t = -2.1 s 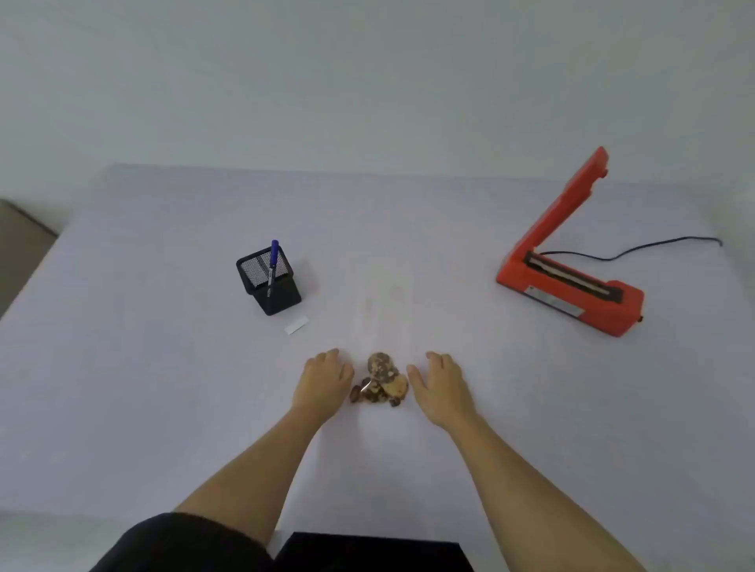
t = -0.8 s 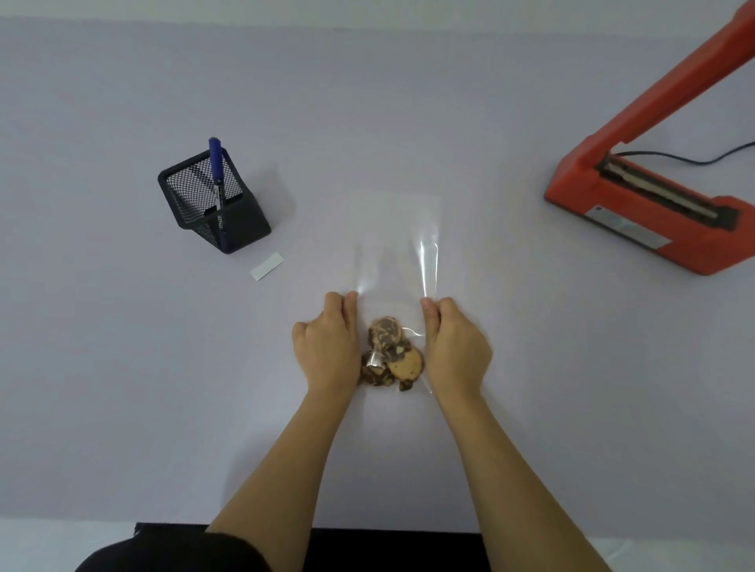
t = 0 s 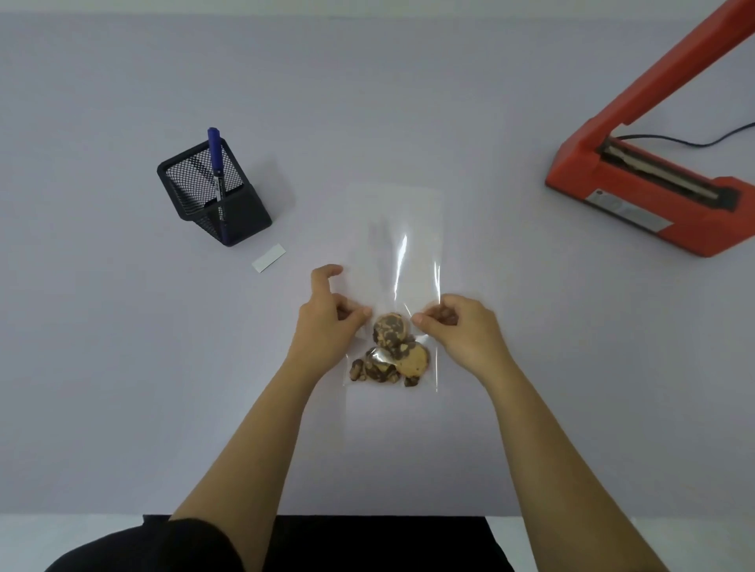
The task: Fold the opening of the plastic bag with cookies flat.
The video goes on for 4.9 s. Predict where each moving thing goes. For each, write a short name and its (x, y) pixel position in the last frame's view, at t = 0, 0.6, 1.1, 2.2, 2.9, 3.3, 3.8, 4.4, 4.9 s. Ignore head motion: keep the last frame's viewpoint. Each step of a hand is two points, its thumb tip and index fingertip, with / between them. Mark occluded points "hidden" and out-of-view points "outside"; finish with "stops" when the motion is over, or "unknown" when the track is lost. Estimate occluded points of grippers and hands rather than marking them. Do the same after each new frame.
left hand: (368, 305)/(346, 271) (391, 324)/(386, 302) (382, 319)/(373, 279) (373, 343)/(368, 302) (372, 338)/(378, 330) (376, 339)/(388, 335) (377, 337)/(394, 328) (376, 339)/(396, 321) (383, 329)/(390, 313)
right hand: (414, 313)/(420, 317) (403, 327)/(422, 293) (407, 327)/(411, 316) (414, 345)/(414, 304) (417, 337)/(412, 307) (419, 339)/(415, 324) (422, 338)/(409, 328) (419, 339)/(402, 322) (415, 328)/(403, 319)

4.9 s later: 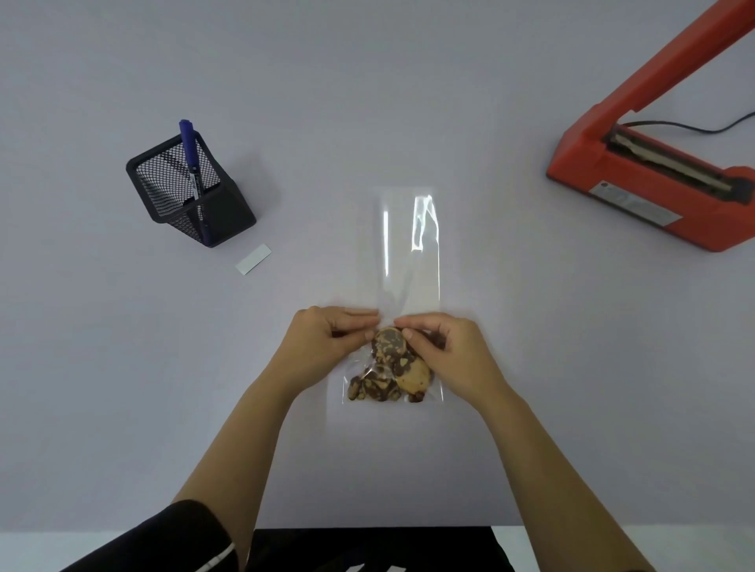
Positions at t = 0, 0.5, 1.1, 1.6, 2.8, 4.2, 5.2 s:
left hand: (372, 332)/(380, 316) (367, 322)/(368, 302) (357, 324)/(367, 325) (365, 303)/(370, 306) (380, 307)/(366, 230) (380, 306)/(375, 223) (377, 300)/(381, 250)
right hand: (406, 331)/(393, 322) (417, 328)/(422, 300) (417, 319)/(408, 315) (419, 298)/(407, 295) (400, 300)/(398, 223) (393, 304)/(398, 220) (396, 303)/(398, 262)

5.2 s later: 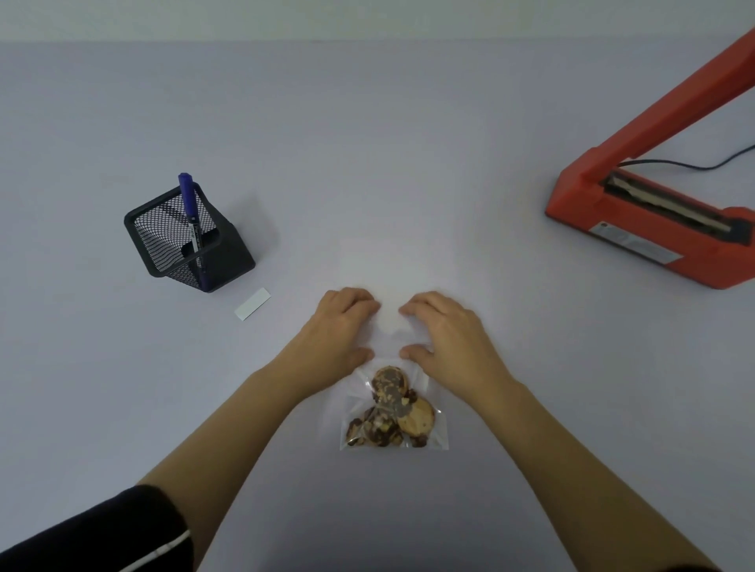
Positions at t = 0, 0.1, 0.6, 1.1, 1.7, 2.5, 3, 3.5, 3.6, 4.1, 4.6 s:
clear plastic bag of cookies: (390, 355) (389, 355) (389, 355) (391, 355) (393, 352) (398, 366) (400, 361) (393, 350) (390, 350) (387, 344) (418, 337)
left hand: (378, 345)/(381, 293) (380, 347)/(380, 282) (380, 349)/(378, 248) (372, 346)/(392, 315) (371, 347)/(391, 318) (395, 351)/(440, 348) (390, 343)/(434, 304) (372, 339)/(383, 325) (371, 333)/(380, 311) (370, 302)/(358, 243) (408, 264)/(398, 205)
right hand: (398, 348)/(398, 305) (396, 347)/(400, 287) (399, 349)/(407, 240) (416, 367)/(415, 348) (428, 363)/(419, 340) (433, 386)/(436, 315) (434, 384)/(444, 322) (414, 335)/(402, 325) (405, 331)/(398, 305) (404, 332)/(408, 239) (441, 271)/(475, 216)

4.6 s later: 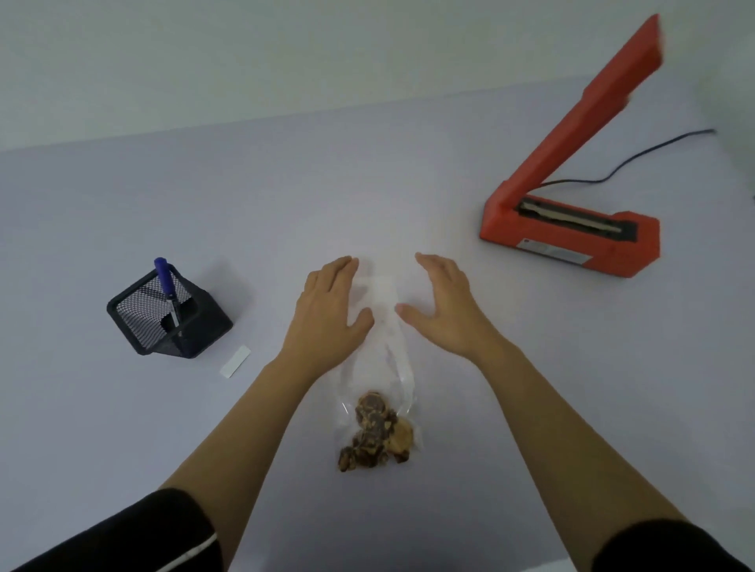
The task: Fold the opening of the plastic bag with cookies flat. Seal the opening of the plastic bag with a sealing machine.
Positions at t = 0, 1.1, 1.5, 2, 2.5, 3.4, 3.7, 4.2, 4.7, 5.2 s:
clear plastic bag of cookies: (373, 379) (373, 379) (373, 379) (371, 389) (511, 358) (593, 337) (580, 338) (578, 339) (585, 343) (572, 345)
red heat sealing machine: (565, 228) (559, 258) (561, 260) (561, 260) (561, 260) (561, 260) (561, 260) (561, 258) (538, 252) (521, 256)
left hand: (368, 304)/(351, 255) (504, 271)/(488, 222) (380, 315)/(353, 279) (334, 367)/(333, 375) (450, 340)/(459, 356) (516, 314)/(519, 333) (513, 319)/(517, 338) (514, 318)/(514, 337) (515, 318)/(524, 342) (513, 319)/(512, 342)
right hand: (397, 305)/(417, 253) (614, 335)/(649, 288) (509, 342)/(514, 310) (392, 345)/(395, 346) (534, 337)/(527, 343) (615, 317)/(601, 332) outside (650, 140)/(623, 70) (679, 220)/(641, 206) (635, 261)/(628, 226)

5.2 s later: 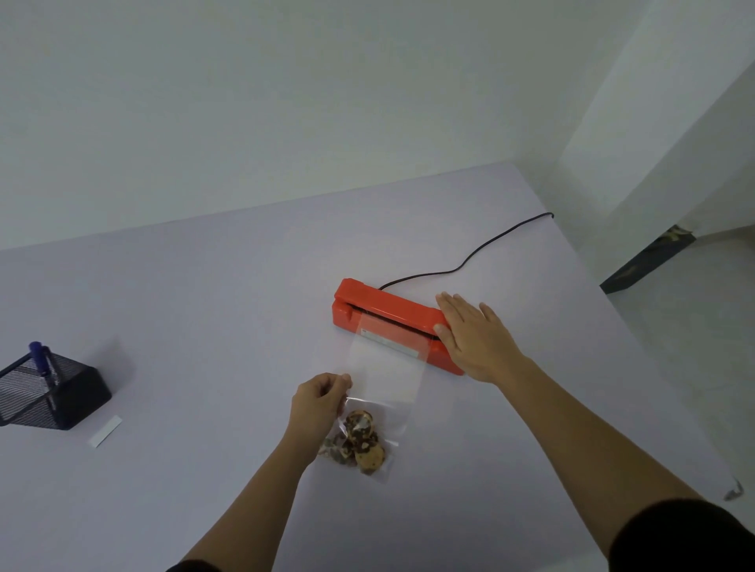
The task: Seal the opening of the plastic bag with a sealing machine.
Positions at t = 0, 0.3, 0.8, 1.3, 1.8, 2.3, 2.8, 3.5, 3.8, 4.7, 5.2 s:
clear plastic bag of cookies: (375, 399) (376, 398) (373, 398) (376, 396) (376, 396) (376, 397) (376, 399) (373, 395) (373, 387) (395, 385) (392, 383)
left hand: (346, 378)/(348, 400) (352, 379)/(352, 397) (360, 392)/(355, 406) (362, 390)/(355, 406) (363, 391)/(357, 406) (363, 391)/(358, 406) (364, 392)/(358, 406) (347, 389)/(353, 394) (357, 372)/(351, 362) (370, 330)/(373, 335) (371, 329)/(375, 334)
right hand: (440, 323)/(442, 293) (437, 323)/(441, 295) (435, 324)/(440, 297) (438, 322)/(442, 297) (438, 322)/(443, 297) (438, 322)/(442, 296) (438, 322)/(443, 294) (316, 218)/(341, 166) (429, 283)/(427, 241) (439, 358)/(456, 301) (438, 357)/(456, 299)

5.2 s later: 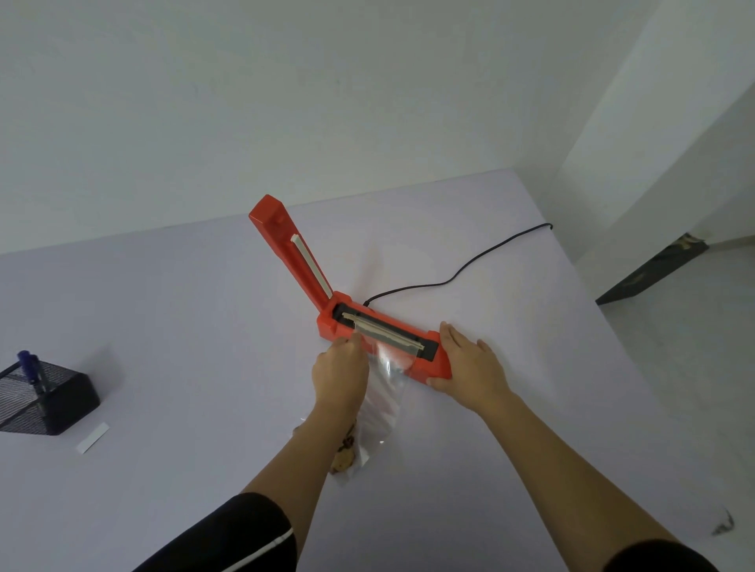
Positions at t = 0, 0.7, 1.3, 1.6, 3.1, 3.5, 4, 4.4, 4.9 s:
clear plastic bag of cookies: (373, 402) (374, 400) (372, 400) (371, 400) (371, 399) (367, 396) (358, 403) (368, 402) (342, 366)
left hand: (355, 345)/(359, 350) (357, 328)/(354, 333) (363, 336)/(359, 327) (364, 339)/(357, 327) (360, 325)/(354, 316) (362, 329)/(358, 334) (366, 347)/(365, 355) (384, 352)/(387, 355) (310, 343)/(322, 359)

